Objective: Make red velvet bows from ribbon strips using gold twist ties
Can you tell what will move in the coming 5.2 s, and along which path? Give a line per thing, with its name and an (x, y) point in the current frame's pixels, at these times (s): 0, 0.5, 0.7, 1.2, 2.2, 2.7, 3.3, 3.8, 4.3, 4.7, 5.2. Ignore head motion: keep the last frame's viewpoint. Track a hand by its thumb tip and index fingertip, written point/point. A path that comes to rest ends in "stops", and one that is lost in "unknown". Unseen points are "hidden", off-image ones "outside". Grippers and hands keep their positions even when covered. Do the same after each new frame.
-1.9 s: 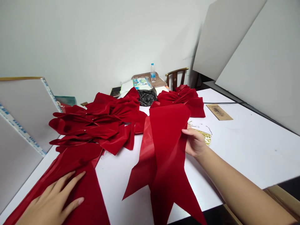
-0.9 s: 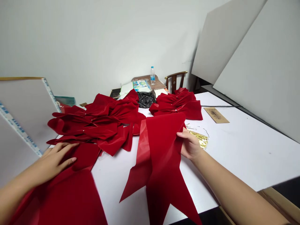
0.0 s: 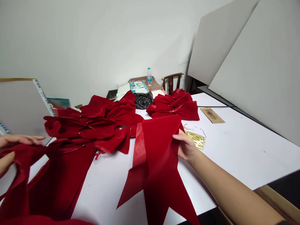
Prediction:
red velvet ribbon with notched ends: (158, 162) (159, 162) (158, 158) (172, 194) (223, 167) (128, 150) hidden hidden hidden hidden hidden
long rectangular red velvet strip: (57, 189) (47, 183) (61, 185) (145, 147) (136, 132) (125, 125) (133, 142) (131, 144) stops
right hand: (172, 137)/(164, 128) (171, 137)/(164, 128) (166, 141)/(162, 130) (158, 161)/(153, 154) (188, 149)/(184, 143) (194, 115)/(195, 110) (182, 119)/(192, 109) (182, 119)/(182, 117) (181, 119)/(182, 116) stops

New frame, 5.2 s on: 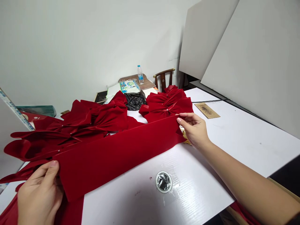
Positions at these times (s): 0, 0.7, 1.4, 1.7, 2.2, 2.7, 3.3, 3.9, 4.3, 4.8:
long rectangular red velvet strip: (122, 156) (139, 175) (163, 187) hidden hidden hidden hidden (147, 200) (144, 174) (149, 171)
left hand: (69, 164)/(60, 162) (111, 146)/(120, 150) (123, 165)/(110, 171) unknown
right hand: (177, 119)/(180, 115) (166, 137)/(164, 117) (196, 129)/(200, 141) (197, 116)/(198, 130) unknown

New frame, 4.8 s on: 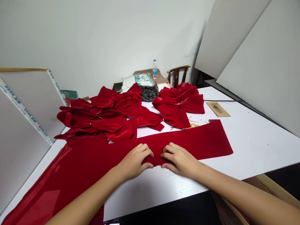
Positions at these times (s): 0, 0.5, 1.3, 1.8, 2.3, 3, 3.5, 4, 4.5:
long rectangular red velvet strip: (157, 149) (160, 142) (159, 140) (159, 139) (159, 138) (160, 139) stops
left hand: (152, 165)/(153, 158) (155, 157)/(152, 153) (149, 152)/(149, 150) (148, 154)/(147, 151) (148, 150)/(146, 151) (148, 150)/(147, 154) (148, 150)/(147, 154) (147, 150)/(147, 150) (148, 149)/(148, 153)
right hand: (162, 163)/(162, 155) (169, 151)/(170, 149) (172, 150)/(172, 147) (173, 150)/(172, 145) (173, 143)/(175, 145) (175, 146)/(177, 149) (175, 146)/(178, 149) (176, 146)/(180, 147) (175, 145)/(176, 147)

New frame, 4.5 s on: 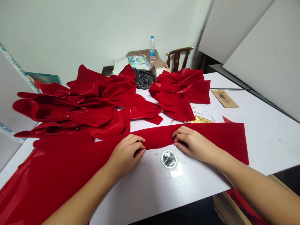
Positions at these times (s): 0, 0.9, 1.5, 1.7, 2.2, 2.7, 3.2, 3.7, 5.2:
left hand: (143, 148)/(142, 153) (143, 147)/(143, 151) (146, 156)/(143, 152) (147, 156)/(143, 151) (146, 153)/(142, 150) (145, 154)/(142, 149) (139, 146)/(138, 150) stops
right hand: (175, 142)/(176, 145) (176, 143)/(176, 143) (175, 151)/(176, 145) (175, 148)/(176, 144) (177, 147)/(176, 144) (177, 144)/(176, 143) (177, 141)/(178, 142) stops

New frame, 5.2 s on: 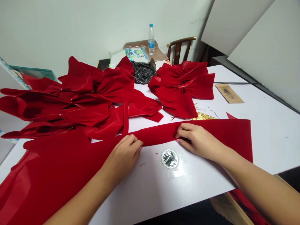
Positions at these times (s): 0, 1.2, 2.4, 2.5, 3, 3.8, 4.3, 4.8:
left hand: (140, 145)/(143, 147) (140, 145)/(143, 147) (140, 145)/(142, 148) (141, 145)/(143, 148) (142, 144)/(141, 144) (150, 153)/(148, 149) (149, 149)/(148, 149) (148, 147)/(145, 148)
right hand: (178, 138)/(178, 141) (178, 139)/(181, 142) (179, 139)/(183, 143) (179, 139)/(184, 143) (179, 138)/(181, 139) (174, 151)/(175, 144) (174, 141)/(176, 141) (175, 139)/(178, 141)

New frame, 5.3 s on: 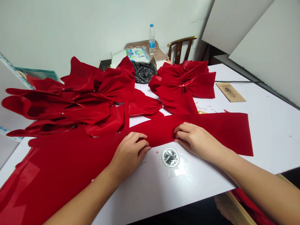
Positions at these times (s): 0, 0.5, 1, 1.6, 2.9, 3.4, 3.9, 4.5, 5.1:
right hand: (175, 138)/(177, 141) (176, 139)/(181, 143) (176, 139)/(183, 143) (175, 138)/(177, 142) (177, 138)/(177, 140) (176, 138)/(178, 141) (177, 138)/(178, 140) (175, 137)/(175, 139) (176, 138)/(178, 141)

